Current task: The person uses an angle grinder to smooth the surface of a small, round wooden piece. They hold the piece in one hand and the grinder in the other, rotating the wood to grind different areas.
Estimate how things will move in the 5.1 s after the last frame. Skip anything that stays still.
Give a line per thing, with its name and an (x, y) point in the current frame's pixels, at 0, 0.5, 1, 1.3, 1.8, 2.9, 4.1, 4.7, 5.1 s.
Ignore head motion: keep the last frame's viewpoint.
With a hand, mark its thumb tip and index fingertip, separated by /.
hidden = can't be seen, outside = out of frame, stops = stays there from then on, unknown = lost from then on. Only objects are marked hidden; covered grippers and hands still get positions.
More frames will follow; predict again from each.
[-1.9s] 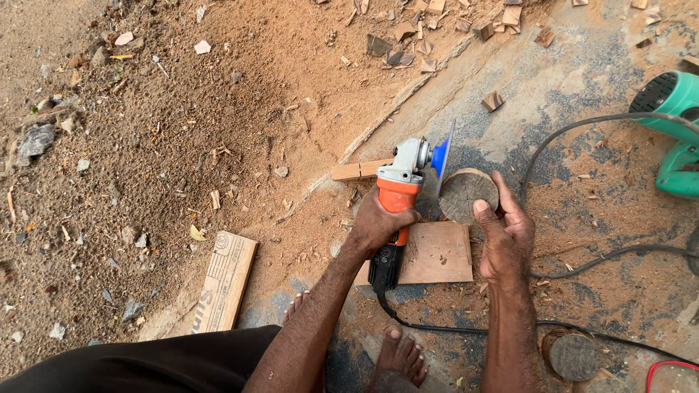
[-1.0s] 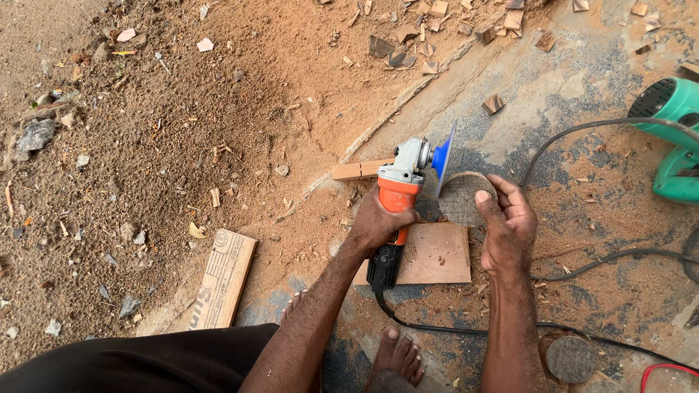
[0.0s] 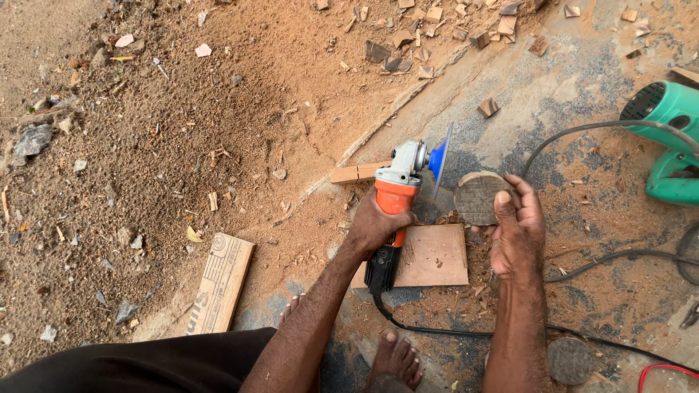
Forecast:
round wooden piece: (484, 199) (467, 192) stops
right hand: (501, 194)/(505, 178) (472, 204)/(490, 175) (469, 210)/(486, 180) (471, 205)/(482, 174) (475, 195)/(483, 171) (471, 183)/(479, 165) (470, 194)/(484, 166) (470, 195)/(482, 167) (472, 194)/(486, 173)

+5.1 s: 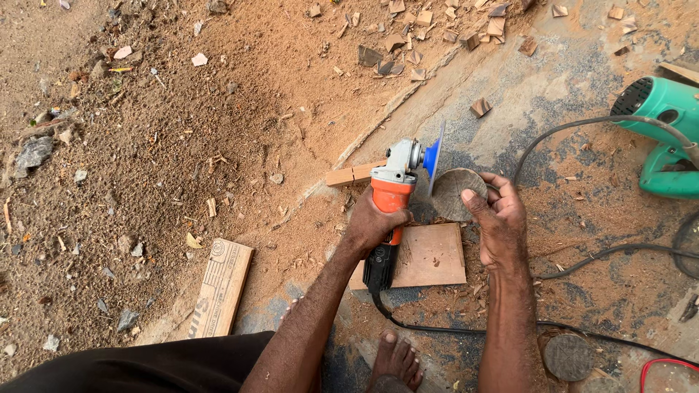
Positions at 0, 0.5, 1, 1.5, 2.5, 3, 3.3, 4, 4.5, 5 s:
right hand: (466, 194)/(480, 173) (464, 193)/(474, 170) (466, 185)/(475, 163) (468, 190)/(482, 174) (464, 194)/(474, 173) (462, 192)/(470, 171) (461, 188)/(468, 166) (464, 179)/(474, 158) (464, 185)/(477, 168) (478, 200)/(493, 180)

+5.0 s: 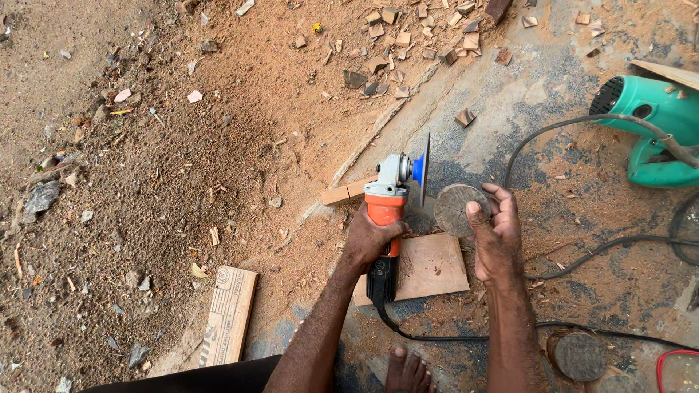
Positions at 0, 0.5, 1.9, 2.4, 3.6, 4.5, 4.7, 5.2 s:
round wooden piece: (462, 211) (452, 203) stops
right hand: (471, 206)/(485, 185) (453, 203)/(468, 181) (454, 202)/(471, 184) (454, 199)/(472, 180) (456, 191)/(465, 170) (452, 196)/(466, 170) stops

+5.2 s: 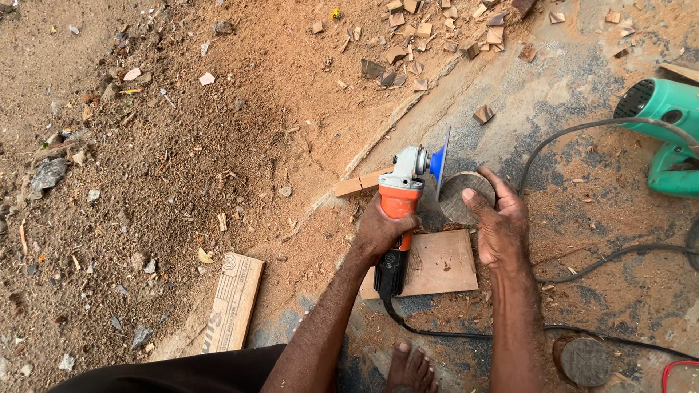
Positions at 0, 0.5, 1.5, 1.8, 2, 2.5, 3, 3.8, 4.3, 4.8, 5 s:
orange angle grinder: (399, 204) (398, 203) (392, 211) (388, 218) (386, 220) (387, 219) stops
round wooden piece: (467, 199) (467, 195) (466, 209) (467, 209) (461, 209) (461, 209) (462, 215) (461, 211) stops
left hand: (419, 225)/(402, 202) (419, 224)/(403, 201) (413, 231)/(400, 209) (407, 238)/(398, 221) (406, 240)/(395, 222) (408, 239)/(396, 222) (408, 239)/(397, 222) (409, 239)/(398, 222) stops
right hand: (465, 198)/(480, 172) (465, 191)/(480, 169) (466, 204)/(477, 184) (466, 219)/(499, 187) (462, 214)/(477, 187) (462, 217)/(479, 189) (463, 220)/(479, 191) (463, 210)/(476, 187) (476, 205)/(488, 180) (466, 211)/(482, 186) (465, 212)/(481, 186)

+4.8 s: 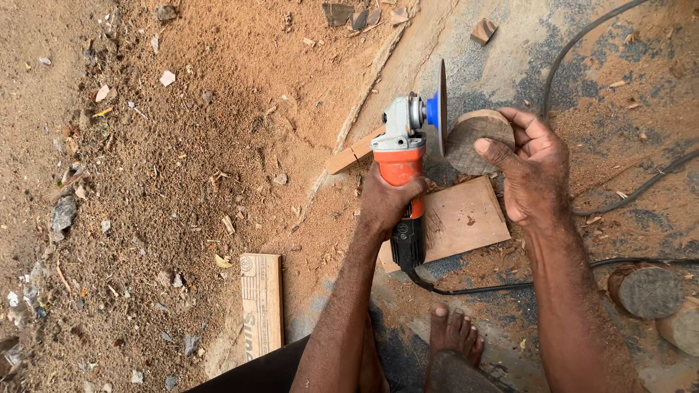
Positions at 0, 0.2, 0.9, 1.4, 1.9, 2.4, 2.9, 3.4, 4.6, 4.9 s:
round wooden piece: (479, 142) (478, 141) (471, 140) (492, 133) (475, 132) (476, 129) (475, 127) (473, 128) (534, 165) (518, 157)
right hand: (480, 144)/(495, 109) (480, 145)/(494, 109) (468, 141)/(481, 104) (498, 125)/(514, 95) (479, 137)/(495, 98) (480, 130)/(491, 93) (479, 124)/(491, 90) (475, 123)/(483, 89) (564, 155)/(533, 137) (533, 161)/(539, 120)

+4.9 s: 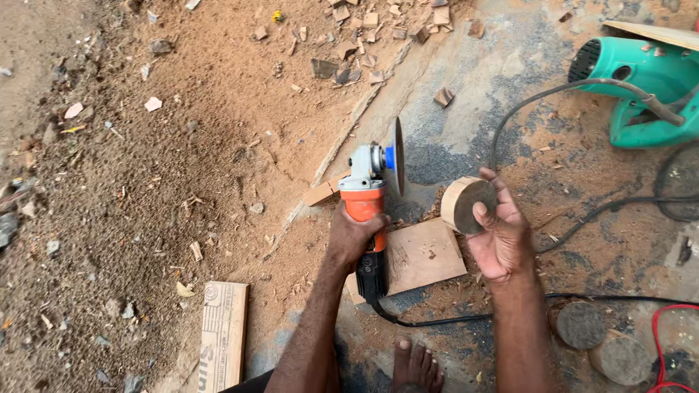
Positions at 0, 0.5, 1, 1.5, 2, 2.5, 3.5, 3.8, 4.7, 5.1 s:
round wooden piece: (469, 205) (432, 181) (435, 175) (446, 185) (436, 176) (439, 177) (440, 171) (443, 174) (440, 174) (444, 168)
left hand: (387, 222)/(372, 206) (391, 218)/(373, 198) (394, 218)/(374, 197) stops
right hand: (481, 209)/(484, 176) (433, 183)/(449, 156) (434, 173)/(443, 148) (450, 187)/(459, 151) (438, 182)/(456, 155) (442, 174)/(452, 146) (450, 182)/(465, 158) (455, 180)/(465, 155) (455, 165)/(449, 146) (452, 177)/(463, 148)

